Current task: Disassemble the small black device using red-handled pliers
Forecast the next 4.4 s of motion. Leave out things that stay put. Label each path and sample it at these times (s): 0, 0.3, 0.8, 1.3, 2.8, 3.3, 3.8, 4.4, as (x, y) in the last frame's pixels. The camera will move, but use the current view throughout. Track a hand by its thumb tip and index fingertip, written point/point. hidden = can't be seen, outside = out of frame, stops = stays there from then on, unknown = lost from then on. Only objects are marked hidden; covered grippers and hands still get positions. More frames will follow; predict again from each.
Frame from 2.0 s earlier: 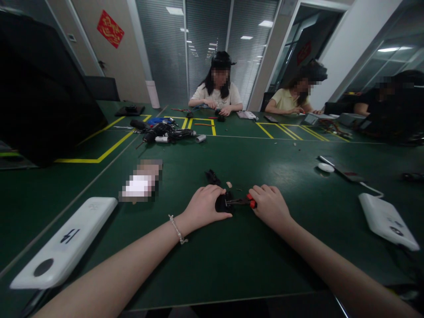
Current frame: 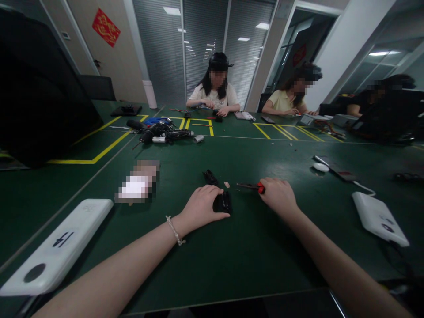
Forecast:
red-handled pliers: (257, 186) (255, 187) (262, 177) (272, 176) (264, 175) (264, 175) (263, 177) (247, 185)
small black device base with inner parts: (222, 203) (221, 204) (222, 203) (202, 174) hidden (196, 175) stops
black plastic device shell: (211, 178) (211, 178) (211, 178) (211, 178) (208, 179) (220, 197) (220, 210) (222, 208)
left hand: (230, 217)/(225, 194) (230, 217)/(225, 193) (229, 217)/(225, 193) (208, 184)/(203, 164) (218, 188)/(210, 165) (227, 214)/(227, 181) (228, 228)/(229, 193) (231, 225)/(226, 189)
right hand: (262, 189)/(262, 189) (261, 190)/(262, 189) (260, 182)/(261, 178) (274, 175)/(267, 176) (267, 175)/(256, 177) (267, 176)/(255, 175) (258, 182)/(253, 182) (247, 194)/(245, 188)

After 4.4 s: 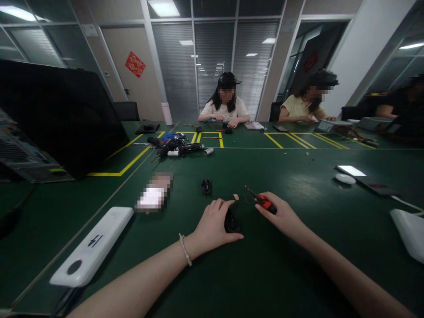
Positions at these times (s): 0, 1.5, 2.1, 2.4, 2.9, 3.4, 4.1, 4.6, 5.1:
red-handled pliers: (258, 198) (250, 215) stops
right hand: (259, 208)/(256, 201) (258, 219)/(253, 210) stops

